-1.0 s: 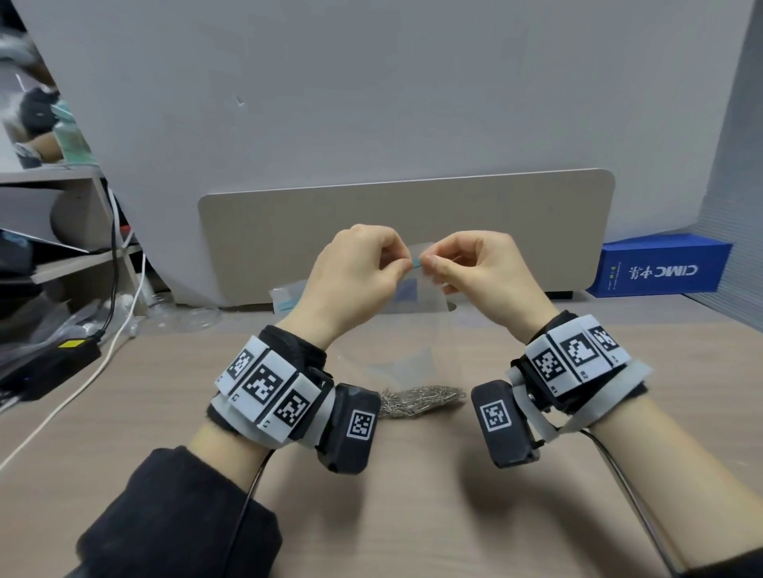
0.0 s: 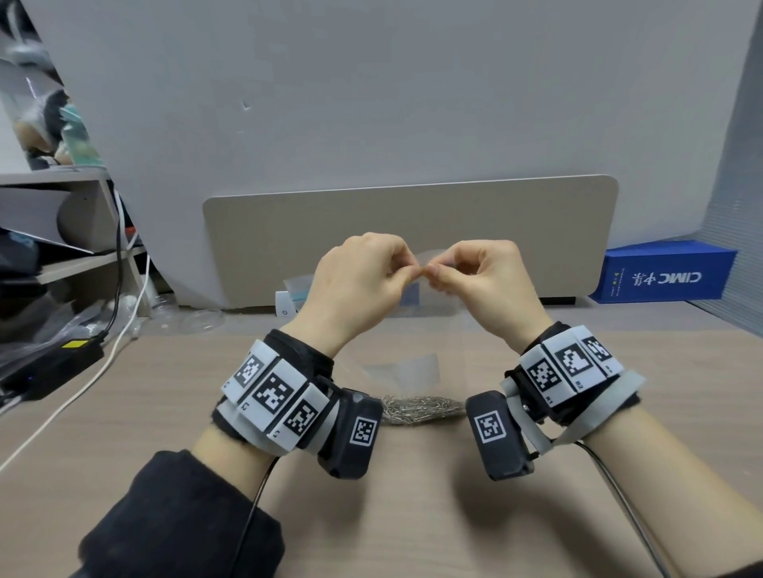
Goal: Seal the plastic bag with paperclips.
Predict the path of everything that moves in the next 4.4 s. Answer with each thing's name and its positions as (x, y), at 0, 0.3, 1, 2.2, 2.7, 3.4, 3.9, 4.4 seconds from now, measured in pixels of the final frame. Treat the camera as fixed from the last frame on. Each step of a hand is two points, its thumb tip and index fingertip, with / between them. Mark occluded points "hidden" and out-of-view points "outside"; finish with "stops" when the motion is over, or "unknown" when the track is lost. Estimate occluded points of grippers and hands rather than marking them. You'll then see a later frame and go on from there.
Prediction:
clear zip bag of paperclips: (396, 343) (394, 340) (396, 345) (397, 344) (398, 342) (398, 342) (423, 335) (446, 332)
left hand: (417, 266)/(410, 273) (404, 268)/(404, 272) (418, 274)/(416, 280) (403, 275)/(403, 285) (399, 278)/(402, 284) (408, 274)/(405, 283) (396, 267)/(394, 272) (390, 268)/(389, 277)
right hand: (428, 266)/(430, 277) (431, 262)/(433, 271) (424, 270)/(430, 280) (420, 271)/(424, 283) (442, 259)/(442, 272) (444, 264)/(444, 272) (478, 251)/(480, 262) (507, 248)/(509, 257)

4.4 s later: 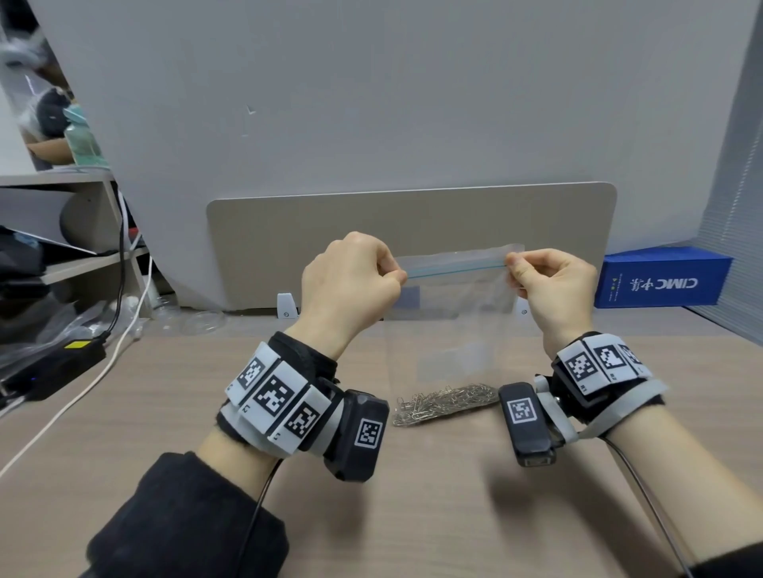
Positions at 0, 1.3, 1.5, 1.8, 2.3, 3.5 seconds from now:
clear zip bag of paperclips: (448, 336) (459, 345) (455, 341) (433, 332) (456, 330) (664, 367)
left hand: (394, 273)/(393, 282) (424, 284)/(424, 289) (413, 274)/(413, 284) (384, 264)/(386, 275) (391, 275)/(387, 277) (628, 375)/(629, 365)
right hand: (509, 254)/(510, 263) (430, 281)/(445, 283) (445, 276)/(457, 282) (486, 270)/(494, 282) (507, 281)/(504, 280) (756, 379)/(741, 384)

